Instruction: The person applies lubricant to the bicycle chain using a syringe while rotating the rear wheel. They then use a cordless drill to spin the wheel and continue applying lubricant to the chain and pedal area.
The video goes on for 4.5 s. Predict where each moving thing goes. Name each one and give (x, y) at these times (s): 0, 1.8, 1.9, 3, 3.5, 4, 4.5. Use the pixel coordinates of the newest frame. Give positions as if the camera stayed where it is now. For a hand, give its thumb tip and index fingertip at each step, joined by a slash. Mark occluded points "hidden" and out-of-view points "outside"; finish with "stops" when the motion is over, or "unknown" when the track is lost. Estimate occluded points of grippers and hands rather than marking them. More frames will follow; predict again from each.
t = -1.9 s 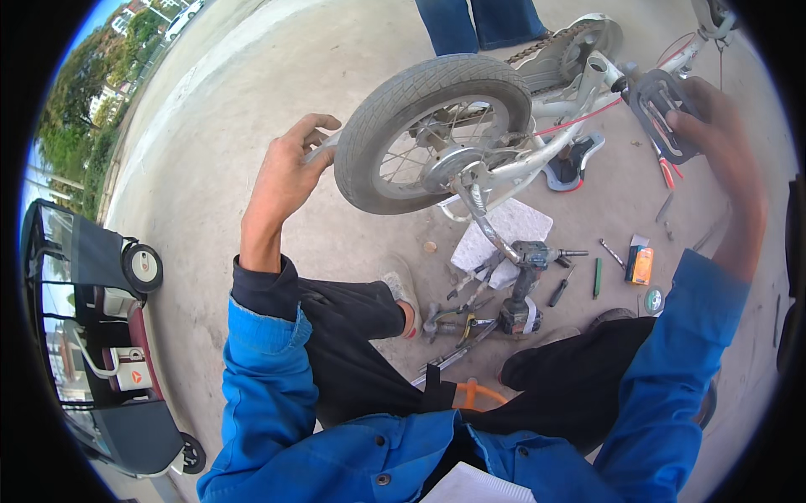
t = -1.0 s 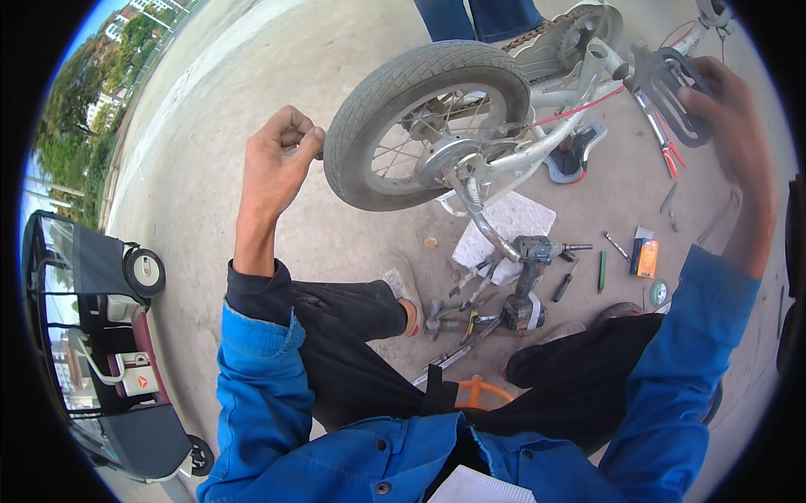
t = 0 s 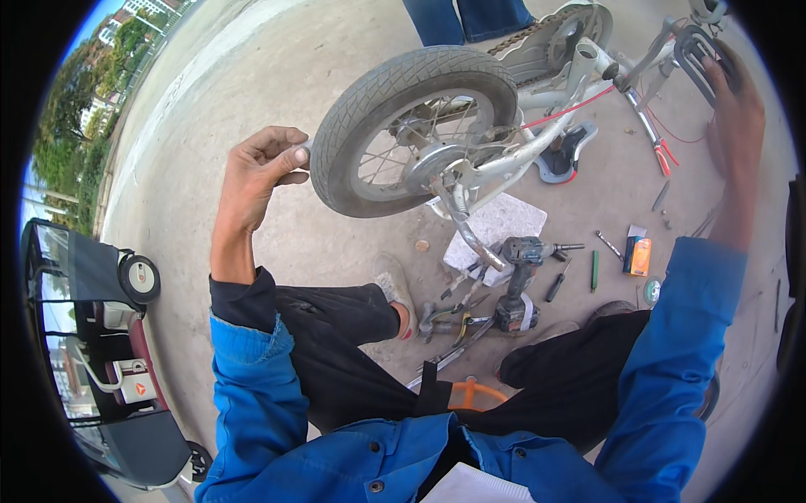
gray bicycle pedal: (705, 63) (694, 88) (691, 89) (620, 153) (584, 182) (689, 80) (708, 70)
right hand: (712, 61)/(718, 45) (695, 120)/(707, 85) (691, 123)/(704, 88) (632, 161)/(632, 145) (598, 196)/(598, 174) (707, 86)/(700, 61) (713, 96)/(724, 64)

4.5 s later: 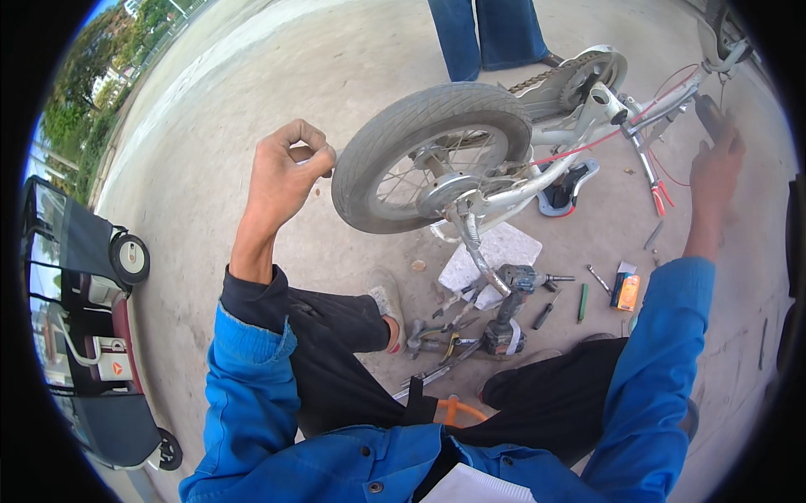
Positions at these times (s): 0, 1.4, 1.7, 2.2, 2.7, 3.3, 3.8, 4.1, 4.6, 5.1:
gray bicycle pedal: (712, 119) (586, 219) (584, 216) (655, 162) (714, 119) (715, 115) (698, 139) (670, 165) (661, 170) (660, 169)
right hand: (713, 145)/(727, 115) (602, 229)/(603, 223) (604, 228)/(601, 209) (680, 166)/(672, 147) (732, 121)/(731, 105) (725, 129)/(733, 107) (696, 163)/(715, 135) (667, 186)/(686, 157) (662, 186)/(679, 164) (661, 185)/(673, 169)

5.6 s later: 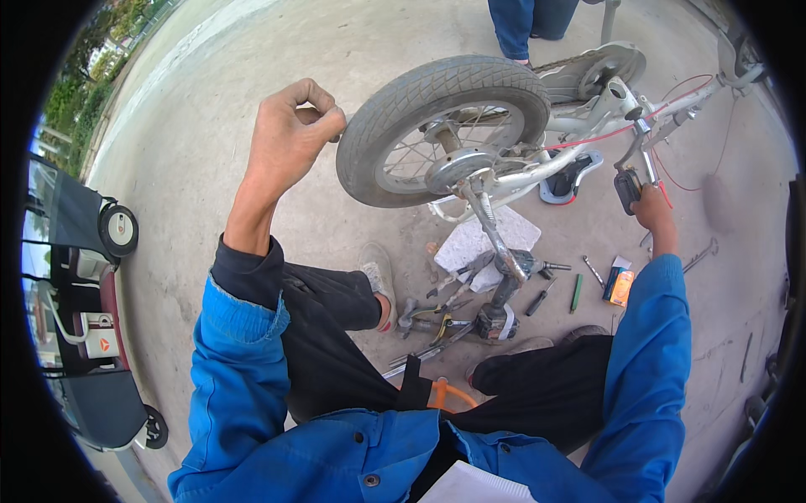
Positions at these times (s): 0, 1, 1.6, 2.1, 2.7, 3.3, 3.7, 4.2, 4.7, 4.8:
gray bicycle pedal: (628, 190) (615, 193) (697, 145) (731, 129) (731, 130) (732, 130) (730, 131) (718, 137) (673, 164) (663, 172)
right hand: (636, 206)/(643, 195) (635, 215)/(629, 191) (716, 160)/(711, 151) (740, 143)/(749, 130) (739, 142)/(749, 129) (739, 141)/(750, 130) (734, 142)/(746, 129) (719, 153)/(732, 140) (672, 186)/(684, 169) (664, 190)/(672, 178)

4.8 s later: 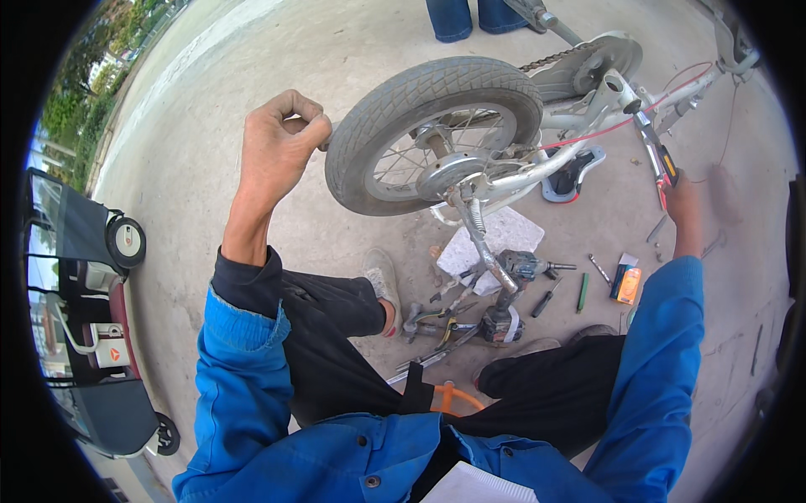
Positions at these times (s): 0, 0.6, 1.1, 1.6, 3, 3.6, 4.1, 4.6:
plastic syringe of lubricant: (326, 141) (327, 141) (327, 141) (326, 142) hidden hidden hidden (328, 118)
gray bicycle pedal: (667, 165) (618, 195) (589, 208) (649, 170) (724, 125) (730, 123) stops
left hand: (322, 120)/(320, 122) (323, 120)/(321, 122) (323, 120)/(321, 122) (321, 121)/(319, 123) (330, 126)/(327, 128) (328, 121)/(325, 125) (326, 122)/(323, 126) (307, 109)/(304, 119)
right hand: (669, 183)/(676, 171) (626, 214)/(633, 200) (608, 228)/(606, 220) (679, 195)/(667, 170) (748, 143)/(742, 135) (753, 139)/(751, 128) (743, 145)/(754, 129) (711, 108)/(754, 98)

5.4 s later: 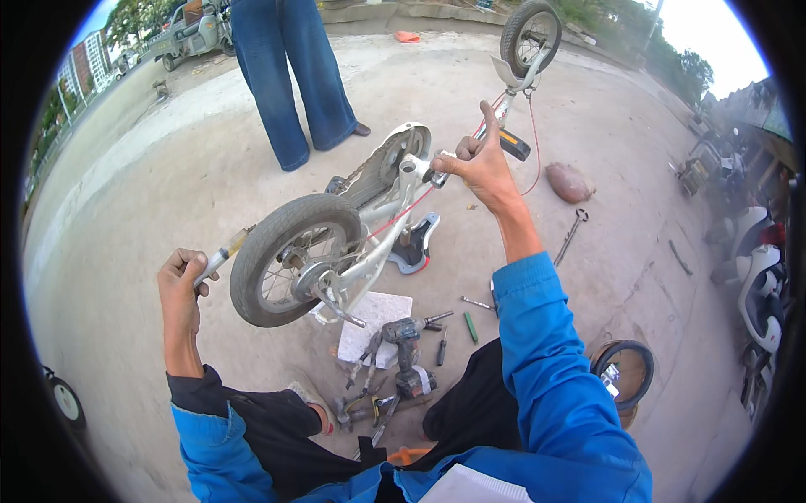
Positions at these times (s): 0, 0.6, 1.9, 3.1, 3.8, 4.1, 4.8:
right hand: (431, 164)/(484, 114) (433, 162)/(482, 112) (427, 165)/(474, 111) (483, 131)/(521, 104) (577, 123)/(533, 119) (623, 144)/(582, 131) (511, 147)/(540, 127)

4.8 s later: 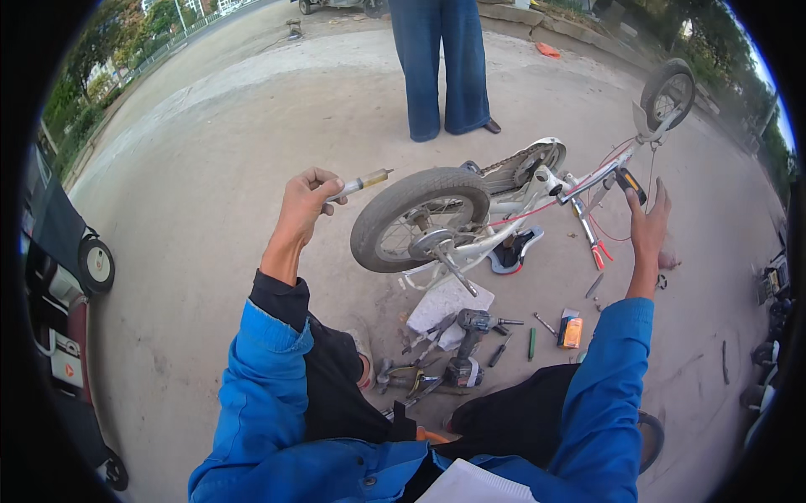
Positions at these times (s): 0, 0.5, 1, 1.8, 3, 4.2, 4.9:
gray bicycle pedal: (631, 186) (624, 194) (603, 219) (577, 234) (549, 236) (573, 244) (533, 250)
bicycle rear wheel: (421, 220) (418, 220) (412, 220) (405, 219) (415, 218) (399, 223) (407, 221)
left hand: (340, 181)/(337, 182) (355, 191)/(350, 193) (362, 193)/(356, 195) (354, 193)/(351, 196) (353, 193)/(350, 196) (346, 198)/(345, 200) (346, 196)/(344, 199)
right hand: (632, 191)/(659, 182) (620, 209)/(642, 190) (598, 235)/(619, 213) (577, 255)/(577, 234) (571, 243)/(567, 223) (569, 265)/(587, 246) (541, 260)/(541, 256)

